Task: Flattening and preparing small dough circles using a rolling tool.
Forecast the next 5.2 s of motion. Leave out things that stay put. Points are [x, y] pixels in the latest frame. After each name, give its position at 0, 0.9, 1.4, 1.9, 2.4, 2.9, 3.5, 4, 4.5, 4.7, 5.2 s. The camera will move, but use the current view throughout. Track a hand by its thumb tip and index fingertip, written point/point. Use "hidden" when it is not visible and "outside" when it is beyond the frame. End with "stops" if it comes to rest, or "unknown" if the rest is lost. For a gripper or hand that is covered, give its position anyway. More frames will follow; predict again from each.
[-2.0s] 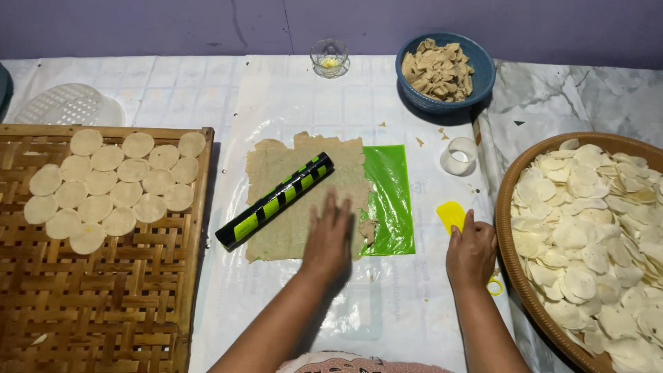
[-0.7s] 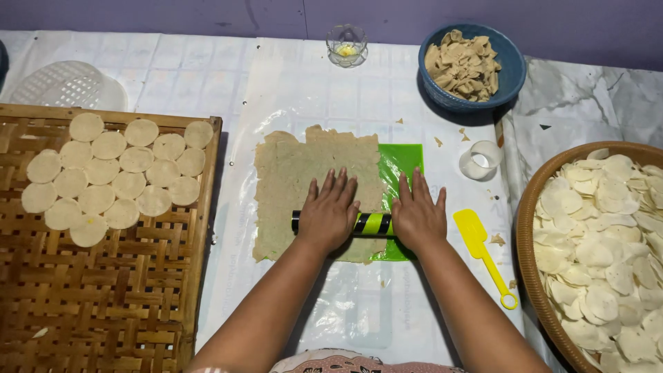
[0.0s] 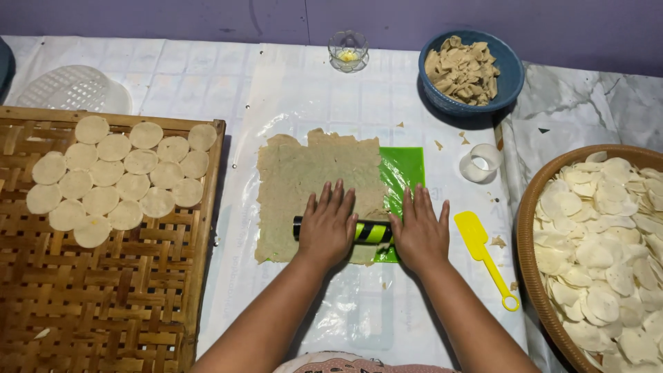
green and black striped rolling pin: [358, 231] [354, 240] [360, 193] [354, 203] [357, 179] [355, 185] [354, 188] [363, 152] [360, 169] [360, 168] [365, 137]
left hand: [357, 216]/[353, 190] [332, 245]/[341, 224] [350, 169]/[345, 152] [347, 205]/[341, 175] [346, 167]/[341, 151] [344, 176]/[337, 154] [336, 206]/[334, 179] [354, 132]/[342, 124] [347, 187]/[348, 160] [347, 184]/[343, 158] [351, 114]/[341, 106]
right hand: [391, 215]/[407, 191] [400, 262]/[400, 236] [388, 168]/[400, 148] [383, 208]/[398, 180] [376, 173]/[396, 157] [375, 179]/[397, 159] [367, 210]/[386, 184] [384, 129]/[394, 127] [389, 190]/[387, 168] [374, 186]/[386, 163] [385, 114]/[394, 120]

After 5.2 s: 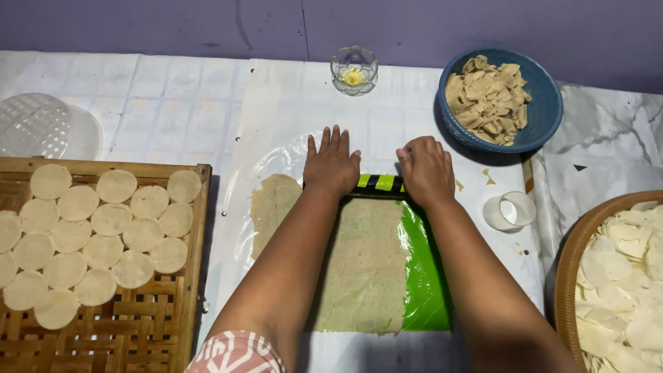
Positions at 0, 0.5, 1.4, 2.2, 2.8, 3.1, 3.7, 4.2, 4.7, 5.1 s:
green and black striped rolling pin: [375, 183] [382, 212] [376, 311] [381, 341] [365, 306] [311, 251] [293, 260] stops
left hand: [357, 151]/[345, 135] [348, 188]/[344, 156] [349, 289]/[340, 254] [345, 352]/[341, 320] [346, 331]/[333, 304] [314, 293]/[280, 263] [299, 307]/[275, 287] [300, 312]/[279, 286] stops
right hand: [398, 151]/[407, 155] [410, 234]/[408, 203] [405, 295]/[423, 265] [408, 362]/[440, 326] [470, 360]/[487, 332] [484, 315]/[488, 296] [451, 128]/[467, 86] [448, 127]/[456, 111] [464, 128]/[469, 110] [507, 111]/[513, 103]

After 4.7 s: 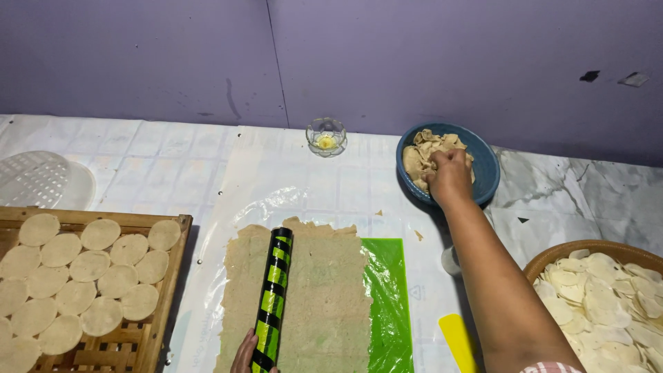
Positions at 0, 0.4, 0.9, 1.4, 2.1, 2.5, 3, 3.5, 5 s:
green and black striped rolling pin: [271, 305] [272, 304] [272, 302] [272, 299] [271, 302] [277, 298] [278, 283] [360, 326] [371, 301]
small scrap of beige dough: hidden hidden hidden [463, 192] [390, 302] [378, 297] [384, 322] hidden [398, 351]
left hand: [277, 361]/[255, 338] [278, 362]/[255, 335] [278, 363]/[255, 335] [275, 361]/[254, 335] [274, 363]/[258, 328] [279, 350]/[259, 319] [290, 319]/[261, 295] [323, 351]/[337, 314] [349, 267]/[339, 236]
right hand: [429, 177]/[432, 161] [466, 163]/[471, 156] [464, 173]/[465, 172] [470, 167]/[458, 175] [396, 304]/[395, 291] [377, 328]/[374, 305] [397, 323]/[393, 310] [460, 347]/[453, 336] [406, 266]/[414, 238]

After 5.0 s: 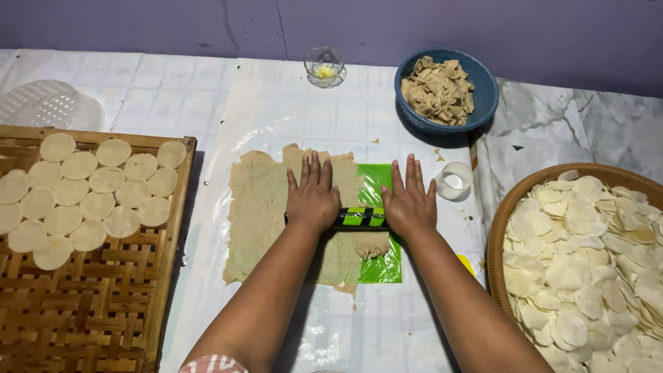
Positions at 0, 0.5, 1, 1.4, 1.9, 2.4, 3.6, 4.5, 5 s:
green and black striped rolling pin: [354, 218] [358, 234] [353, 256] [347, 287] [345, 261] [351, 218] [349, 260] [351, 251] [351, 203]
left hand: [334, 186]/[328, 161] [343, 187]/[322, 159] [334, 239]/[328, 206] [317, 302]/[324, 270] [324, 269]/[323, 239] [333, 188]/[326, 165] [338, 218]/[324, 191] [321, 260]/[320, 234] [334, 175]/[325, 157]
right hand: [385, 184]/[396, 163] [392, 189]/[407, 173] [385, 237]/[402, 210] [392, 308]/[398, 278] [374, 272]/[395, 246] [377, 179]/[390, 160] [384, 214]/[401, 192] [383, 269]/[388, 240] [371, 177]/[380, 159]

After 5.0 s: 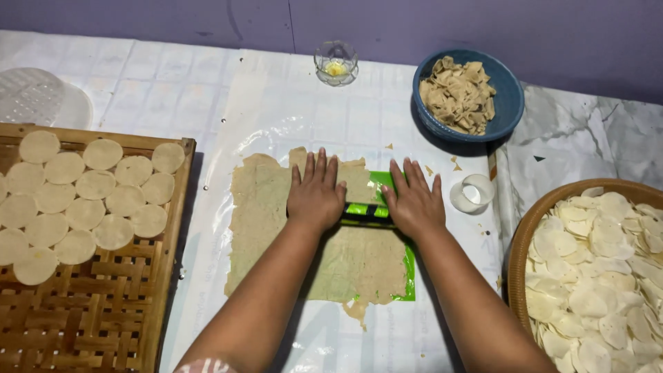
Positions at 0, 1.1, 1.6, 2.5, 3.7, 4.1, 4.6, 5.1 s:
green and black striped rolling pin: [362, 211] [359, 181] [365, 185] [354, 194] [354, 204] [355, 185] [349, 159] [355, 261]
left hand: [344, 182]/[334, 160] [341, 156]/[329, 140] [341, 203]/[343, 171] [334, 174]/[328, 155] [328, 201]/[321, 171] [330, 181]/[320, 159] [326, 124]/[314, 106] [337, 252]/[333, 223]
right hand: [384, 185]/[393, 164] [378, 160]/[395, 145] [398, 201]/[393, 171] [371, 169]/[390, 150] [373, 191]/[387, 165] [361, 177]/[381, 157] [368, 176]/[374, 152] [374, 276]/[381, 247]

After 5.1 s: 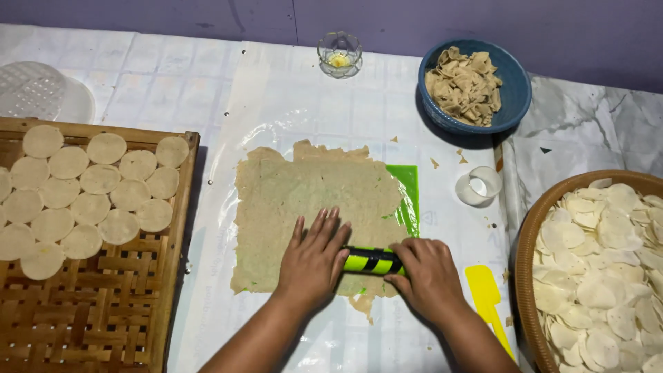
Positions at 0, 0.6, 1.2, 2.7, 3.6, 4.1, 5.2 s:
green and black striped rolling pin: [367, 261] [371, 236] [369, 238] [371, 317] [374, 275] [377, 248] [374, 230]
left hand: [349, 251]/[344, 223] [345, 198]/[337, 167] [345, 205]/[337, 177] [345, 307]/[340, 269] [358, 267]/[348, 233] [354, 218]/[345, 187] [353, 191]/[342, 163]
right hand: [386, 276]/[392, 246] [393, 200]/[408, 177] [390, 207]/[404, 186] [398, 315]/[414, 279] [398, 267]/[419, 238] [396, 217]/[410, 190] [393, 190]/[405, 167]

